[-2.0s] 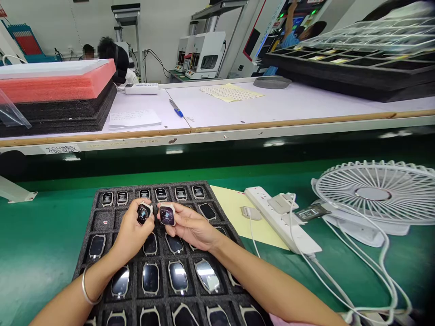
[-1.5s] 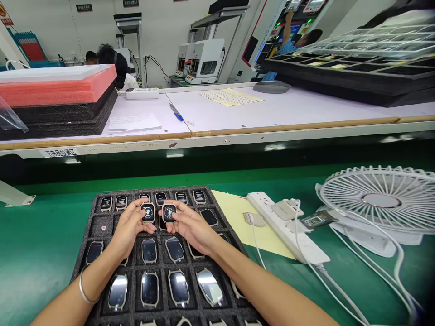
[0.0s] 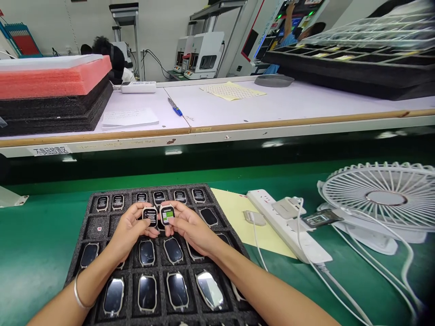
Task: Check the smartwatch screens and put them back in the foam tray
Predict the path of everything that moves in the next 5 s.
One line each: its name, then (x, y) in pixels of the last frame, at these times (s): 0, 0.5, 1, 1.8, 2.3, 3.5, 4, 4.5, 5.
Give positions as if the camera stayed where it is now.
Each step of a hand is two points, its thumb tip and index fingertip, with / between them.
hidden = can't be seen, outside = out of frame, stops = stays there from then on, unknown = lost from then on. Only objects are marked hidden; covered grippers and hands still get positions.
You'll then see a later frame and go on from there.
silver smartwatch body: (150, 217) (145, 214) (138, 214) (138, 215) (140, 218) hidden (148, 214) (150, 216) (150, 218)

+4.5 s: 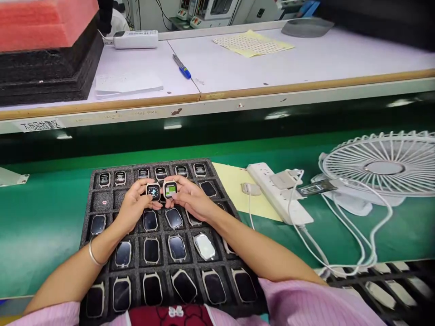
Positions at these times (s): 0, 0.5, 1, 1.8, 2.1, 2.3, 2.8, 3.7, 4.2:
silver smartwatch body: (153, 191) (152, 192) (154, 193) (154, 194) (153, 195) (153, 195) (152, 193) (130, 214) hidden

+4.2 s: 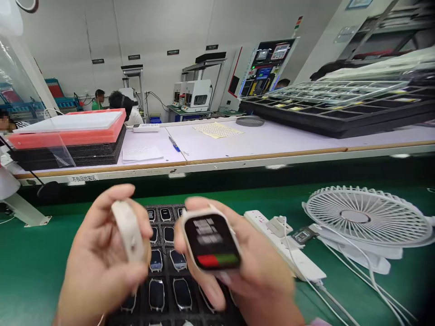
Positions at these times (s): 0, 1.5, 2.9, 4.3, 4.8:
silver smartwatch body: (128, 232) (151, 188) (152, 194) (158, 196) (157, 193)
silver smartwatch body: (211, 240) (172, 186) (173, 191) (177, 193) (176, 191)
left hand: (149, 264)/(130, 196) (149, 192)/(146, 172) (153, 198)/(150, 179) (158, 196)/(156, 182) (158, 196)/(156, 178)
right hand: (229, 261)/(177, 208) (175, 192)/(169, 174) (178, 201)/(168, 180) (171, 195)/(171, 184) (171, 197)/(170, 180)

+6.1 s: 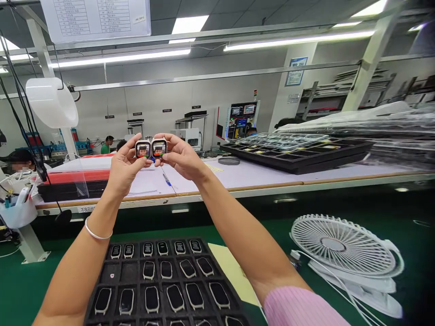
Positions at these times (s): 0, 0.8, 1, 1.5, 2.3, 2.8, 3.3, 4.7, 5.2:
silver smartwatch body: (143, 150) (147, 226) (147, 245) (148, 254) (148, 259) (147, 259) (148, 259) (113, 273) (113, 271)
silver smartwatch body: (159, 149) (161, 225) (160, 244) (160, 253) (161, 260) (162, 259) (163, 257) (130, 273) (127, 268)
left hand: (151, 159)/(140, 134) (155, 233)/(147, 214) (153, 248)/(147, 234) (152, 255)/(148, 244) (150, 258)/(147, 250) (148, 254)/(146, 247) (147, 252)/(148, 248) (111, 276)/(112, 253) (158, 279)/(151, 269)
right hand: (163, 158)/(155, 139) (163, 233)/(158, 215) (160, 248)/(157, 235) (159, 254)/(156, 245) (162, 260)/(158, 250) (164, 267)/(158, 248) (164, 262)/(159, 245) (133, 274)/(131, 254) (167, 275)/(168, 269)

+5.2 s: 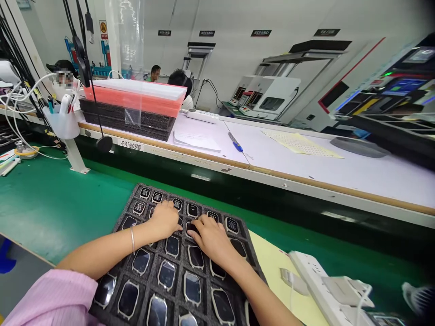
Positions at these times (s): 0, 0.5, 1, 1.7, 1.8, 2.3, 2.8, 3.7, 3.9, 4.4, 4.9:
silver smartwatch body: (174, 220) (183, 210) (172, 209) (173, 215) stops
silver smartwatch body: (192, 228) (204, 222) (187, 221) (191, 221) (191, 222) (193, 223) stops
left hand: (182, 230)/(176, 219) (192, 208)/(182, 208) (181, 214)/(177, 206) (179, 220)/(179, 209) (179, 221)/(179, 209) (181, 218)/(179, 209) (184, 220)/(180, 208) (187, 220)/(183, 210) stops
right hand: (191, 230)/(192, 226) (193, 220)/(201, 220) (189, 222)/(183, 211) (195, 225)/(187, 212) (196, 225)/(187, 212) (200, 228)/(189, 213) stops

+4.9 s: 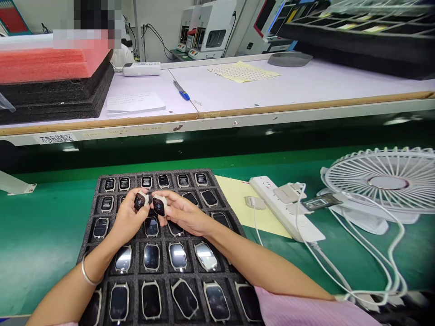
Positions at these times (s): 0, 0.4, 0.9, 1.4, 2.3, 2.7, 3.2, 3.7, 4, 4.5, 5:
silver smartwatch body: (140, 201) (142, 197) (148, 200) stops
silver smartwatch body: (159, 206) (162, 195) (165, 197) (165, 198) (163, 199) stops
left hand: (152, 204)/(147, 192) (149, 194)/(143, 186) (148, 196)/(147, 190) (150, 202)/(148, 193) (152, 208)/(148, 192) (149, 199)/(149, 195) (151, 204)/(150, 195) stops
right hand: (165, 210)/(153, 195) (167, 193)/(156, 185) (163, 199)/(161, 189) (163, 200)/(161, 191) (161, 210)/(159, 189) (163, 199)/(161, 194) (161, 206)/(160, 194) (161, 204)/(160, 195) (162, 206)/(161, 195) (160, 203)/(161, 195) (161, 203)/(160, 194)

